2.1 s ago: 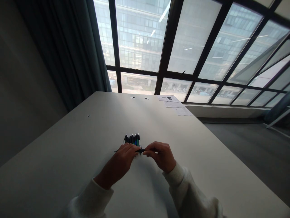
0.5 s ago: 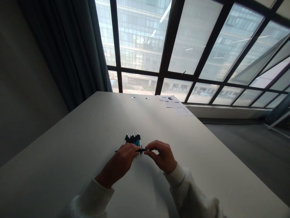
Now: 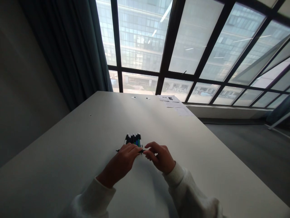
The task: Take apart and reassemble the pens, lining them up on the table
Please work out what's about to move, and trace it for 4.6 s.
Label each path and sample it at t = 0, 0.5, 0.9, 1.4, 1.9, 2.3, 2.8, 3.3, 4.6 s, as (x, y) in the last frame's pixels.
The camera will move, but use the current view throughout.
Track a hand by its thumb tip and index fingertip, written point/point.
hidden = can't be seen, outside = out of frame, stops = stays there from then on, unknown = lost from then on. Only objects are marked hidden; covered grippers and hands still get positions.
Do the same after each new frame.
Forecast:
black pen: (131, 151) (132, 151) (132, 152) (131, 151) (131, 150) (154, 161) (182, 148) (179, 148) (127, 154)
left hand: (138, 153)/(143, 151) (137, 153)/(143, 151) (138, 153)/(144, 151) (138, 152)/(143, 152) (139, 154)/(144, 153) (148, 164)/(154, 160) (128, 152)/(131, 150) (132, 153)/(135, 152) (121, 138)/(119, 144)
right hand: (145, 153)/(145, 150) (144, 153)/(146, 156) (143, 152)/(146, 158) (143, 151)/(145, 159) (144, 151)/(146, 160) (161, 163)/(158, 165) (188, 154)/(185, 155) (182, 155)/(182, 153) (134, 164)/(131, 161)

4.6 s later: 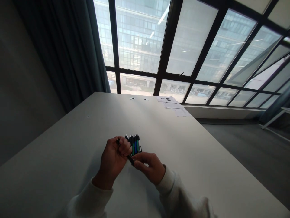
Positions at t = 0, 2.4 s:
black pen: (127, 154) (171, 147)
right hand: (134, 164)/(131, 161) (176, 148)/(173, 146)

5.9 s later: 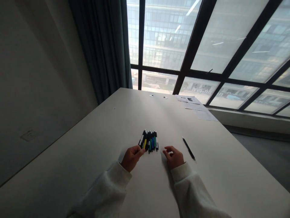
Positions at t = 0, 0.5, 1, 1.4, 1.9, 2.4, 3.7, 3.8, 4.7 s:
white pen with black grip: (157, 143) (157, 143) (163, 142) (162, 136) (162, 134) stops
left hand: (146, 149)/(139, 155) (140, 150)/(132, 155) (140, 148)/(133, 153) (145, 130)/(146, 128) stops
right hand: (164, 150)/(165, 149) (156, 152)/(158, 146) (168, 146)/(168, 148) (175, 142)/(175, 144) (179, 136)/(177, 137) (178, 137)/(176, 136) (180, 135)/(178, 134) stops

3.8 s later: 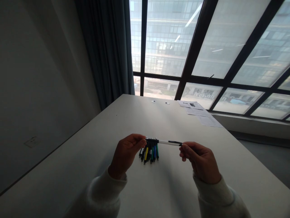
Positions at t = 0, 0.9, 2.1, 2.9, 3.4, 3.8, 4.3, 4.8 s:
white pen with black grip: (164, 142) (163, 142) (163, 141) (157, 150) (148, 153) stops
left hand: (146, 141)/(145, 138) (146, 141)/(146, 138) (146, 140)/(146, 135) (154, 144)/(158, 142) (159, 158)/(164, 152) (158, 157)/(162, 153) stops
right hand: (183, 147)/(182, 146) (182, 147)/(180, 144) (182, 147)/(180, 143) (160, 161)/(161, 162) (165, 155)/(164, 159) (164, 157)/(164, 159) (165, 158)/(164, 154) (164, 157)/(164, 152)

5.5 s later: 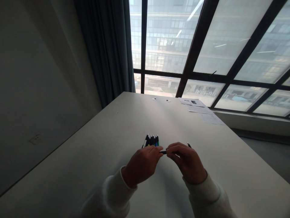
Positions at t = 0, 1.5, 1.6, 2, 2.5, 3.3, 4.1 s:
white pen with black grip: (153, 153) (151, 153) (150, 151) (133, 142) (129, 140) (146, 152) (148, 154)
left hand: (161, 155)/(164, 151) (157, 152)/(159, 151) (157, 152)/(158, 150) (141, 140)/(143, 139) (135, 138)/(137, 137) (153, 149)/(153, 148) (154, 154)/(155, 153)
right hand: (168, 155)/(166, 151) (173, 163)/(170, 165) (173, 166)/(170, 167) (156, 166)/(155, 163) (130, 160)/(128, 161) (167, 160)/(169, 159) (168, 165)/(165, 165)

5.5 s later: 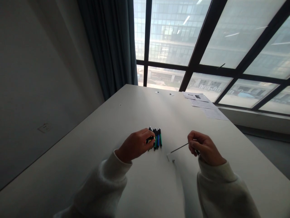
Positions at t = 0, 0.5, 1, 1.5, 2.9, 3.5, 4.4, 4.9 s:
white pen with black grip: (148, 140) (148, 143) (139, 156) (138, 171) (139, 173) (140, 170) (167, 149) (166, 150)
thin ink refill: (182, 147) (156, 173) (154, 172) (154, 172) (154, 172) (157, 177) (206, 144) (200, 143)
left hand: (154, 141)/(155, 140) (156, 142)/(157, 141) (148, 148)/(146, 151) (143, 155)/(142, 159) (141, 156)/(135, 162) (146, 164)/(142, 168) (170, 150)/(174, 147) (172, 152)/(174, 150)
right hand: (188, 143)/(190, 144) (162, 162)/(161, 163) (163, 155)/(163, 156) (173, 149)/(172, 152) (163, 175)/(163, 181) (162, 183)/(160, 183) (201, 145)/(202, 144) (196, 145)/(196, 144)

